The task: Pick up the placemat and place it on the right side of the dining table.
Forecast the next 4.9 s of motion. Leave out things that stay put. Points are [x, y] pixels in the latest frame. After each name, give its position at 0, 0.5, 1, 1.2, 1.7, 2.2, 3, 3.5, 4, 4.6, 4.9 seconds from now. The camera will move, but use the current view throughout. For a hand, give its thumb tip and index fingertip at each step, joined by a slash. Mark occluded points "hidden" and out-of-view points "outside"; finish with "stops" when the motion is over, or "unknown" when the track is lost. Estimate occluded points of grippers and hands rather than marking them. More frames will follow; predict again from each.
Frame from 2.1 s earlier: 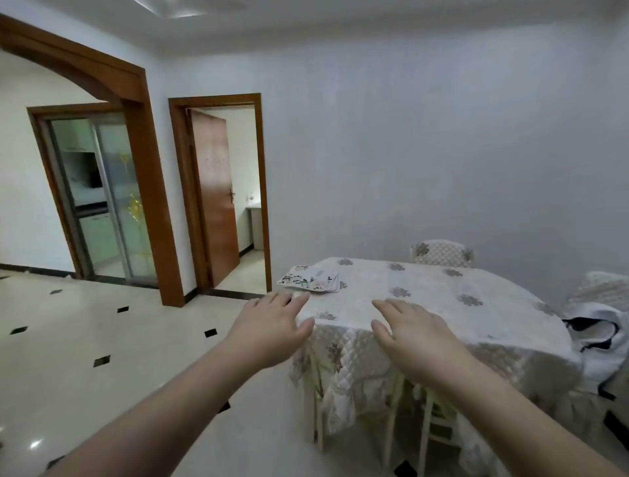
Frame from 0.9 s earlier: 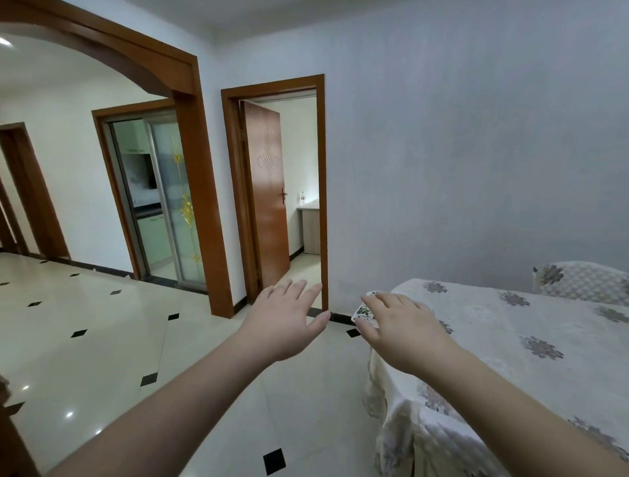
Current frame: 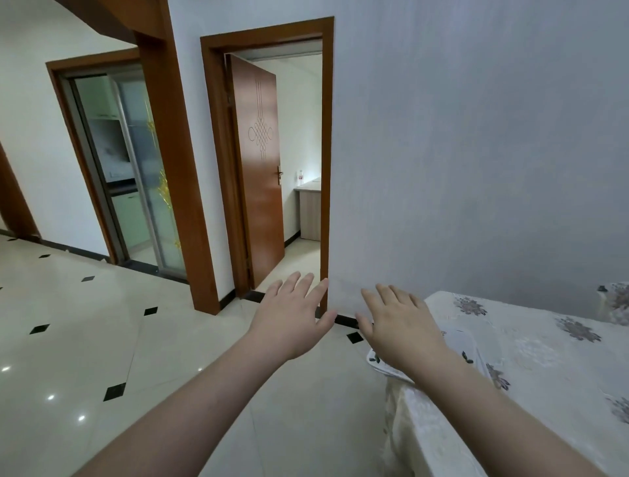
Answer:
left hand: [336, 304]/[328, 272] [328, 261]/[326, 242] [384, 253]/[383, 239] [398, 256]/[399, 244] [425, 278]/[432, 271] [421, 283]/[441, 286] [410, 329]/[429, 328] [407, 333]/[425, 336] [411, 331]/[428, 331] [415, 322]/[430, 319] [422, 316]/[437, 312]
right hand: [358, 309]/[362, 285] [348, 265]/[356, 250] [396, 256]/[404, 246] [413, 260]/[421, 252] [434, 290]/[449, 282] [424, 298]/[444, 296] [407, 344]/[430, 350] [400, 356]/[423, 368] [398, 360]/[425, 379] [407, 362]/[437, 373] [410, 366]/[423, 367]

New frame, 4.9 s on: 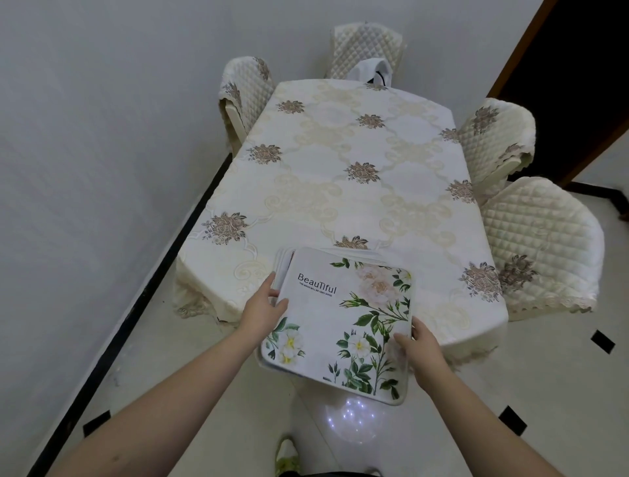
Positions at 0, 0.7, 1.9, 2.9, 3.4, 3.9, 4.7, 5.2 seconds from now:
left hand: [286, 298]/[272, 273] [325, 284]/[322, 261] [606, 340]/[619, 307] outside outside outside [585, 172]/[577, 159] [525, 163]/[515, 153]
right hand: [397, 337]/[397, 318] [447, 331]/[462, 301] outside outside outside outside outside [594, 151]/[602, 134]

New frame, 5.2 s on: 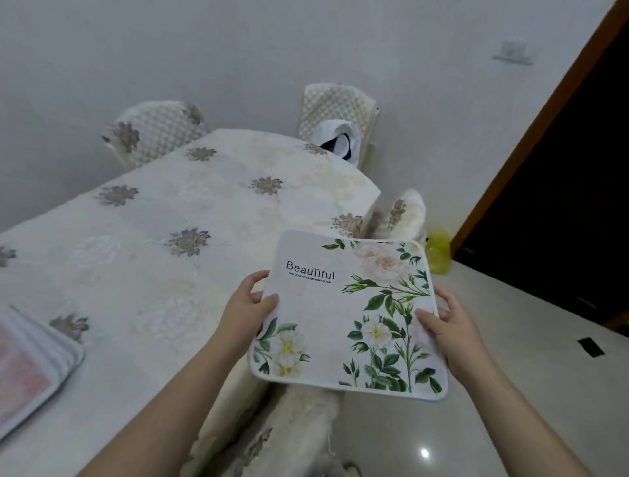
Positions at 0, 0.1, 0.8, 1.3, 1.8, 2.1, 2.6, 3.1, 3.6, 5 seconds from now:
left hand: [276, 297]/[272, 276] [264, 294]/[259, 274] [142, 361]/[123, 346] [85, 417]/[64, 408] [101, 435]/[85, 427] [115, 435]/[100, 427] [113, 433]/[102, 431] [105, 431]/[96, 432] [107, 430]/[97, 424] [144, 348]/[125, 331]
right hand: [416, 312]/[427, 289] [402, 296]/[410, 271] [279, 278]/[276, 256] [213, 298]/[204, 280] [216, 312]/[208, 299] [223, 310]/[215, 299] [223, 304]/[217, 297] [221, 304]/[216, 294] [225, 307]/[219, 296] [155, 335]/[147, 312]

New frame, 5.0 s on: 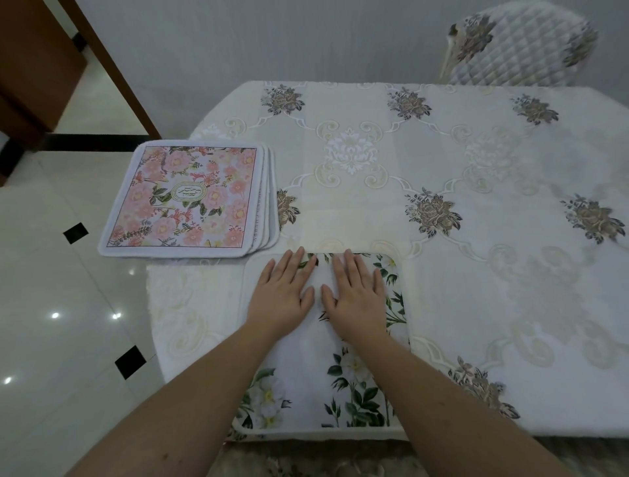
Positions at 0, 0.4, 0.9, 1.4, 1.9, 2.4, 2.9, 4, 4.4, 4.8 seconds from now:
left hand: [311, 286]/[311, 255] [286, 296]/[277, 261] [259, 306]/[248, 272] [302, 347]/[300, 311] [300, 361]/[297, 320] [270, 373]/[266, 330] [307, 376]/[300, 339] [245, 408]/[252, 357] [243, 396]/[248, 357] [255, 471]/[259, 415]
right hand: [327, 286]/[339, 255] [347, 290]/[366, 259] [381, 299]/[404, 273] [311, 340]/[318, 307] [327, 356]/[334, 321] [365, 363]/[379, 326] [315, 374]/[332, 339] [382, 401]/[404, 361] [351, 409]/[370, 377] outside/[363, 434]

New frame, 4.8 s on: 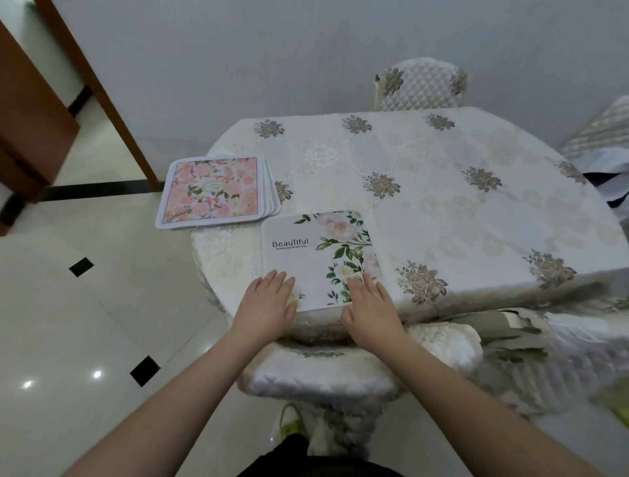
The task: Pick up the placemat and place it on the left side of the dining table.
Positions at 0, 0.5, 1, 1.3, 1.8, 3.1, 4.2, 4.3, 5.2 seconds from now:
left hand: [292, 302]/[289, 279] [300, 362]/[286, 323] [142, 428]/[118, 376] outside outside [4, 253]/outside [38, 174]/[41, 154] [60, 165]/[62, 146] [193, 151]/[208, 142]
right hand: [346, 302]/[350, 274] [341, 349]/[338, 311] [198, 401]/[195, 350] [28, 475]/[25, 414] outside [46, 248]/[50, 221] [76, 179]/[88, 161] [93, 171]/[106, 155] [203, 161]/[222, 155]

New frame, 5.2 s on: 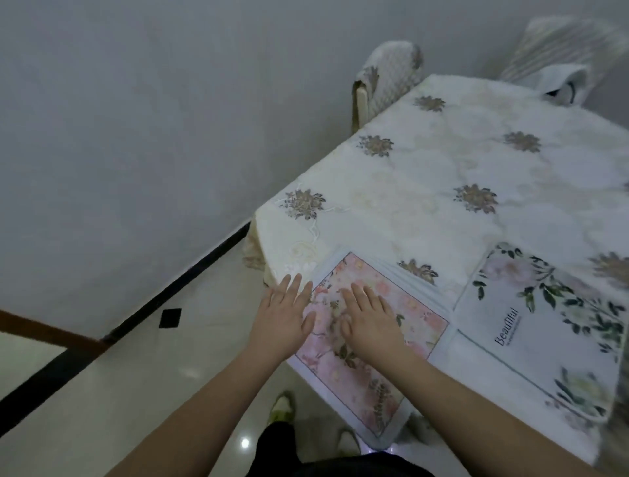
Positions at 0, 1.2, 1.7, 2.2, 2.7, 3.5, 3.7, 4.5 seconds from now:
left hand: [312, 309]/[307, 280] [329, 317]/[332, 302] [312, 311]/[320, 293] [313, 291]/[319, 272] [319, 308]/[326, 288] [236, 293]/[228, 267] [193, 299]/[185, 272] [22, 326]/[18, 298]
right hand: [343, 313]/[346, 284] [381, 365]/[409, 347] [397, 372]/[422, 355] [428, 368]/[449, 359] [419, 369]/[427, 351] [367, 311]/[379, 284] [325, 305]/[335, 276] [149, 323]/[144, 295]

